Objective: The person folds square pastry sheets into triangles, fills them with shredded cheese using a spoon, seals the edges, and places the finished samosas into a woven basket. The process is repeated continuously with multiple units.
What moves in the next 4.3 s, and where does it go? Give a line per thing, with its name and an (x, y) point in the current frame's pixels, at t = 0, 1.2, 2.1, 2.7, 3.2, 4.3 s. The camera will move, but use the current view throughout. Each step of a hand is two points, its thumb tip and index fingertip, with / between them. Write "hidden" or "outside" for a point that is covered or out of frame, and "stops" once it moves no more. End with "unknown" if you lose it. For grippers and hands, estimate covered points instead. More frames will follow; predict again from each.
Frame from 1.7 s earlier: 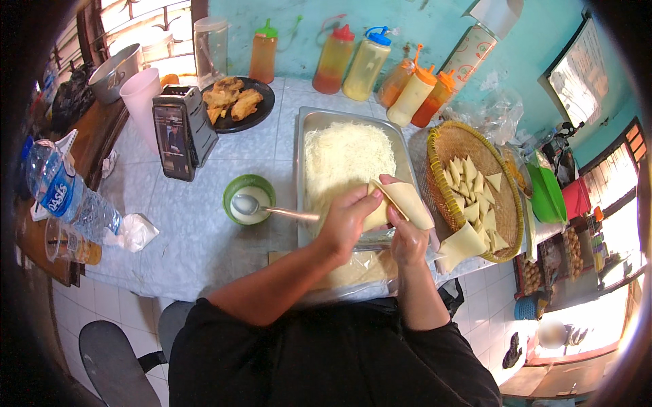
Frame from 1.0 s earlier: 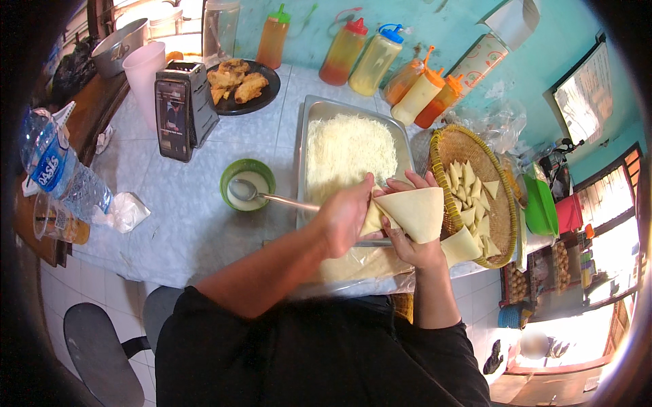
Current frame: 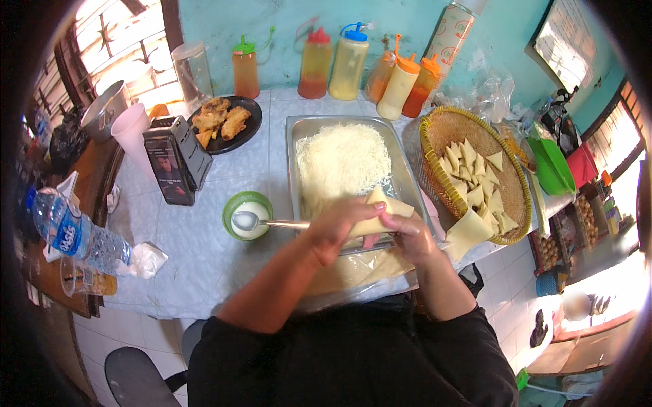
folded pastry samosa: (381, 212) (365, 187) (381, 184) (369, 187) (382, 198) (395, 208)
left hand: (379, 202)/(388, 210) (346, 174)/(357, 176) (383, 193)/(391, 179) (383, 197)/(385, 179) (377, 212)/(380, 191) (364, 194)/(383, 192)
right hand: (382, 212)/(365, 211) (370, 229)/(357, 200) (391, 201)/(397, 176) (366, 214)/(385, 167) (424, 201)/(391, 187) (391, 229)/(394, 194)

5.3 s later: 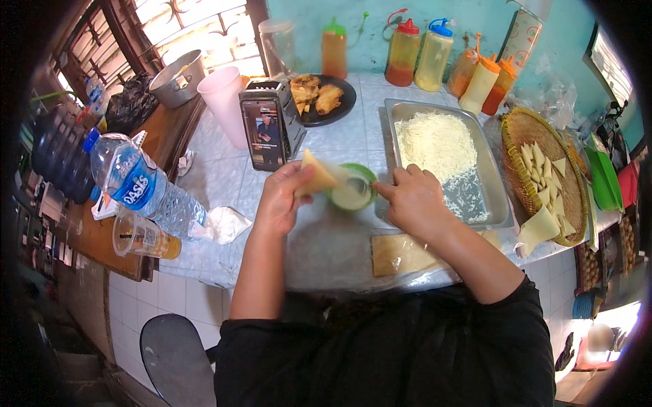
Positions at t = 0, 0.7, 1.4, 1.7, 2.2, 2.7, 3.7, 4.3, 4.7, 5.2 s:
folded pastry samosa: (319, 176) (316, 172) (330, 177) (328, 175) (324, 168) (431, 231) (501, 240) (524, 223) (554, 226) (580, 230)
left hand: (309, 165)/(315, 166) (310, 164)/(312, 165) (326, 170)/(330, 168) (322, 168)/(324, 164) (317, 165)/(317, 153) (426, 236)/(424, 206) (493, 226)/(494, 221) (480, 234)/(489, 235) (462, 229)/(473, 226) (465, 238)/(477, 239)
right hand: (397, 200)/(379, 184) (412, 196)/(393, 178) (407, 205)/(388, 184) (410, 198)/(390, 178) (397, 196)/(390, 169) (427, 251)/(424, 195) (502, 264)/(513, 241) (519, 230)/(526, 208) (575, 218)/(577, 211) (537, 238)/(537, 231)

